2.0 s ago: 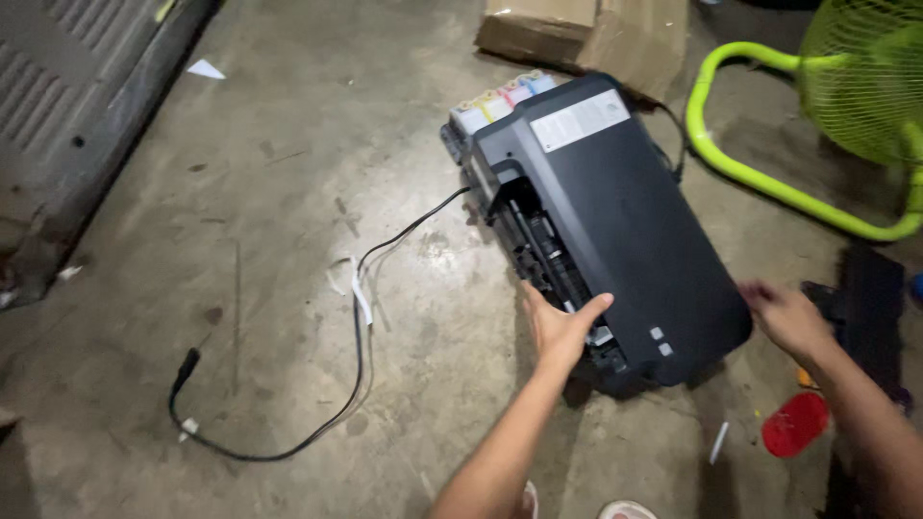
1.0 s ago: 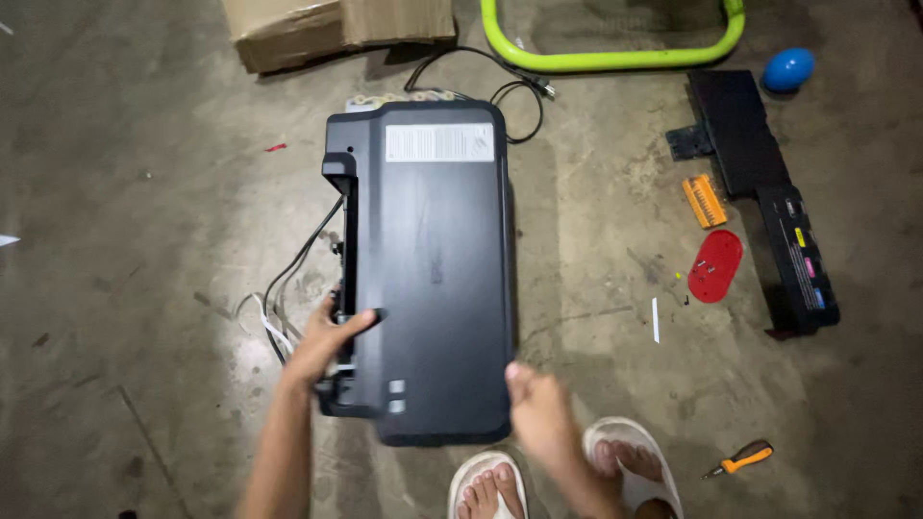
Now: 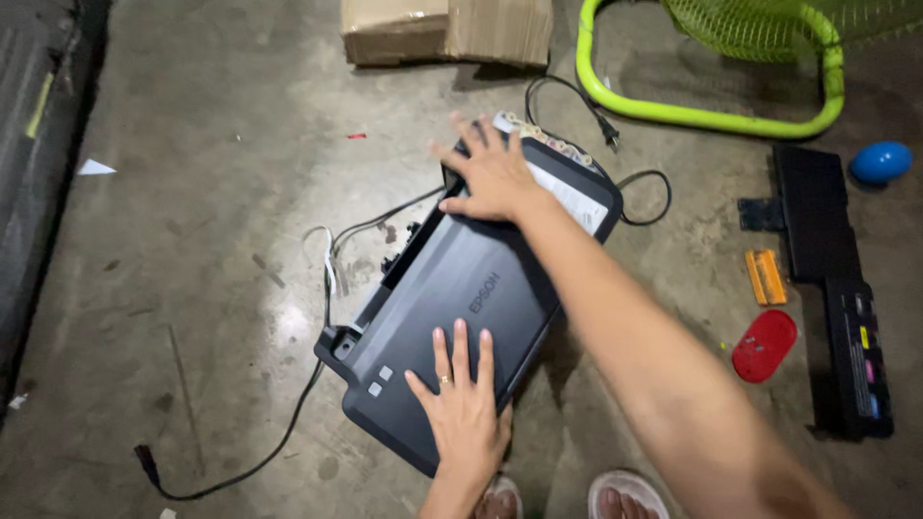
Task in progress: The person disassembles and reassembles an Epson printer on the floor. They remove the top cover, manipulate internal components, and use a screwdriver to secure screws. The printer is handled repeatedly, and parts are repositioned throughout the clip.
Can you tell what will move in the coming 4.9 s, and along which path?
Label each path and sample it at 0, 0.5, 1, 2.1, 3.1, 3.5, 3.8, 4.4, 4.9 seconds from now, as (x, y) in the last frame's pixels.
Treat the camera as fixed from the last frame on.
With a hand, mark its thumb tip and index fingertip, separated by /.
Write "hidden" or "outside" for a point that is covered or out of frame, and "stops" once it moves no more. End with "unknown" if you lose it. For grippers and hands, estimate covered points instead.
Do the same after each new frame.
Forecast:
black Epson printer: (473, 296) (465, 292) (465, 268) (484, 255) (484, 255) (484, 255) (495, 263) (490, 250) (495, 240)
black power cord with plug: (613, 170) (613, 170) (613, 170) (796, 339) (492, 378) (506, 383) (430, 394) (359, 358) (185, 238)
left hand: (509, 406)/(487, 327) (479, 414)/(474, 333) (408, 372)/(420, 286) (690, 447)/(636, 300) (491, 395)/(463, 354) (495, 391)/(490, 386) (411, 406)/(405, 399) (335, 372)/(332, 360) (201, 236)/(214, 241)
right hand: (445, 213)/(435, 149) (459, 172)/(452, 160) (528, 168)/(526, 149) (827, 366)/(824, 397) (523, 335)/(506, 341) (541, 343)/(540, 343) (562, 297)/(547, 293) (559, 266)/(543, 275) (568, 280)/(554, 281)

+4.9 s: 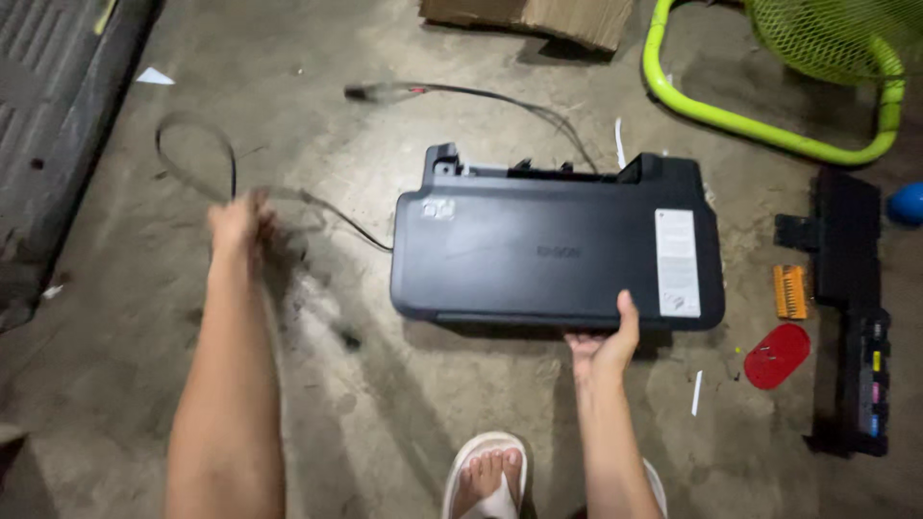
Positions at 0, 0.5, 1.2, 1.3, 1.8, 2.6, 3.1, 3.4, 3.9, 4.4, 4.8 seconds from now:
black Epson printer: (555, 245) (537, 258) (529, 260) (527, 260) (517, 247) (521, 244) (520, 243) (526, 227) (529, 226) (550, 229) (542, 226)
black power cord with plug: (242, 195) (420, 14) (528, 78) stops
left hand: (256, 194)/(267, 200) outside (480, 123)/(444, 136) (473, 144)/(439, 137) (374, 239)/(384, 256) (369, 256)/(376, 255) (361, 235)/(368, 237) (354, 212)/(371, 209) (489, 292)/(491, 292) (487, 320)/(493, 326) (495, 274)/(500, 291)
right hand: (625, 298)/(604, 293) (603, 316)/(592, 306) (597, 309)/(580, 306) (595, 309)/(579, 306) (581, 314)/(563, 332) (675, 249)/(675, 239) (680, 266)/(676, 252) (684, 262)/(680, 251) (607, 303)/(656, 259) (598, 342)/(599, 312) (615, 289)/(630, 274)

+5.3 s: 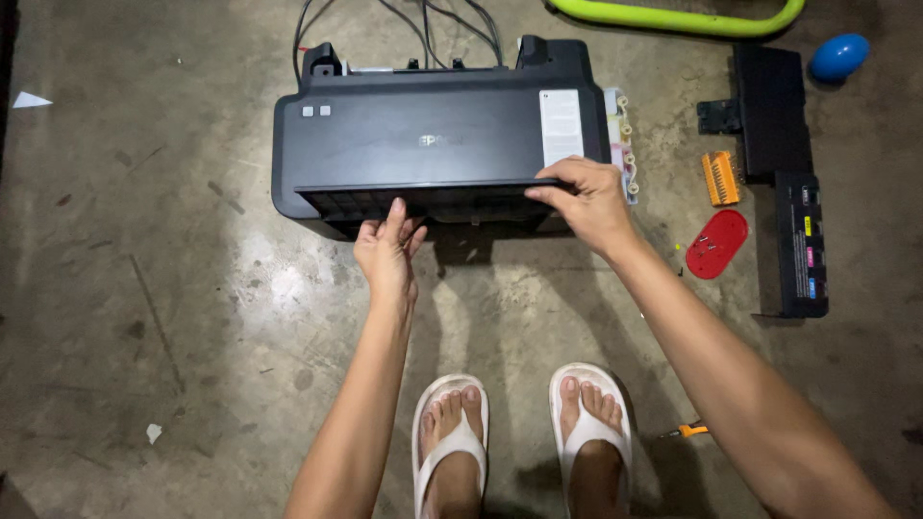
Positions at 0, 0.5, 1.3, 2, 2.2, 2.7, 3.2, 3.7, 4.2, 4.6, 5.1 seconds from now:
black Epson printer: (440, 141) (433, 138) (440, 151) (441, 156) (439, 155) (439, 149) (443, 157) (445, 154) (448, 151) (459, 153) (454, 147)
left hand: (396, 202)/(392, 216) (390, 204)/(381, 218) (387, 212)/(380, 228) (390, 213)/(384, 221) (390, 213)/(382, 220) (385, 214)/(379, 230) (387, 208)/(392, 218) (378, 224)/(386, 223) (381, 223)/(392, 221) (381, 224)/(391, 231) (373, 229)/(382, 228)
right hand: (534, 191)/(542, 182) (531, 182)/(532, 163) (497, 166)/(509, 180) (486, 166)/(513, 191) (486, 170)/(512, 195) (548, 135)/(554, 138) (572, 147)/(591, 148) (575, 147)/(568, 163) (579, 157)/(575, 170) (582, 160)/(579, 174) (575, 164)/(582, 182)

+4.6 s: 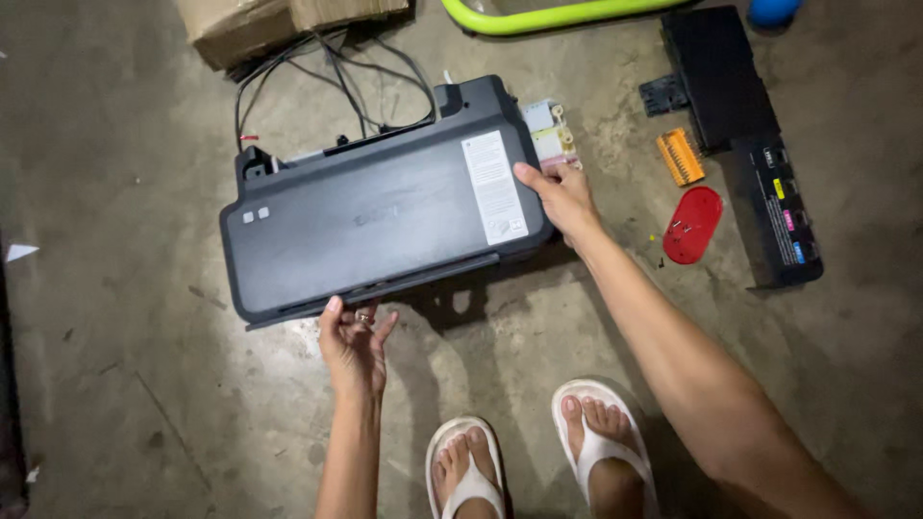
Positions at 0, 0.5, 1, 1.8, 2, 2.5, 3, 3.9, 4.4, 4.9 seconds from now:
black Epson printer: (385, 209) (380, 203) (379, 207) (413, 197) (420, 193) (424, 189) (428, 182) (431, 181) (438, 183) (440, 184)
left hand: (333, 299)/(347, 300) (328, 305)/(341, 298) (363, 294)/(380, 293) (483, 251)/(465, 238) (489, 246)/(465, 242) (498, 239)/(474, 234) (499, 238)/(480, 226) (494, 240)/(477, 229) (493, 236)/(473, 223) (484, 241)/(460, 230)
right hand: (519, 170)/(527, 180) (517, 174)/(534, 186) (571, 192)/(558, 219) (536, 237)/(529, 235) (537, 241)/(531, 242) (533, 253)/(527, 252) (537, 243)/(525, 251) (548, 248)/(534, 249) (544, 250)/(537, 242) (546, 239)/(537, 236)

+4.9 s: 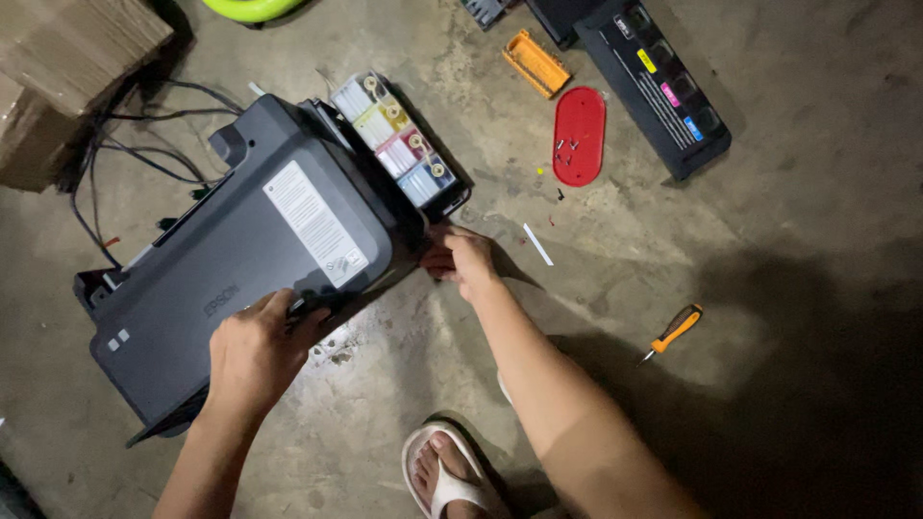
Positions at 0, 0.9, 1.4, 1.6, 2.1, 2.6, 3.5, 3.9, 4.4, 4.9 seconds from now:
black Epson printer: (267, 262) (267, 275) (257, 264) (257, 247) (254, 252) (264, 243) (263, 249) (265, 248) (271, 249) (273, 245)
left hand: (322, 314)/(292, 316) (327, 324)/(299, 322) (319, 337)/(320, 306) (336, 349)/(327, 298) (357, 322)/(286, 247) (269, 177)/(233, 186) (239, 170)/(209, 196) (238, 168)/(196, 183) (233, 169)/(212, 187) (237, 167)/(216, 181)
right hand: (435, 233)/(429, 231) (433, 237)/(428, 243) (441, 234)/(430, 237) (446, 230)/(429, 239) (407, 248)/(426, 238) (386, 260)/(410, 236) (391, 266)/(423, 244) stops

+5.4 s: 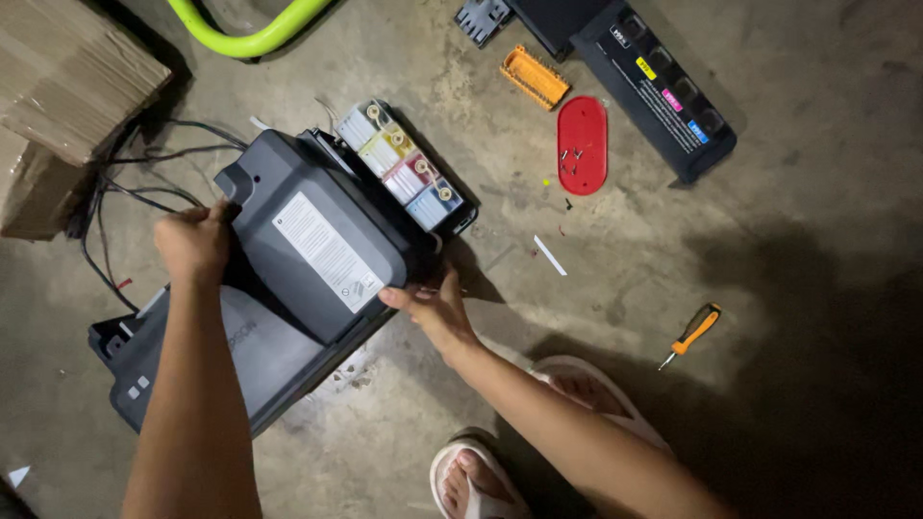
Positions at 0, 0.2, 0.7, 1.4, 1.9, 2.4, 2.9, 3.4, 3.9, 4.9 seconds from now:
black Epson printer: (281, 281) (283, 283) (267, 280) (229, 310) (213, 331) (214, 308) (218, 297) (224, 305) (223, 302) (250, 309)
left hand: (226, 204)/(211, 216) (227, 204)/(213, 217) (203, 268)/(201, 279) (280, 413)/(311, 413) (163, 442)/(183, 427) (173, 444)/(149, 424) (163, 445)/(173, 405) (179, 438)/(189, 406) (186, 435)/(211, 403) (142, 407)/(140, 422)
right hand: (390, 299)/(425, 261) (391, 294)/(436, 269) (392, 278)/(433, 243) (378, 249)/(394, 250) (370, 240)/(398, 240) (362, 225)/(407, 224) (359, 229)/(390, 223) (359, 250)/(405, 224) (361, 233)/(401, 232) (339, 203)/(356, 179)

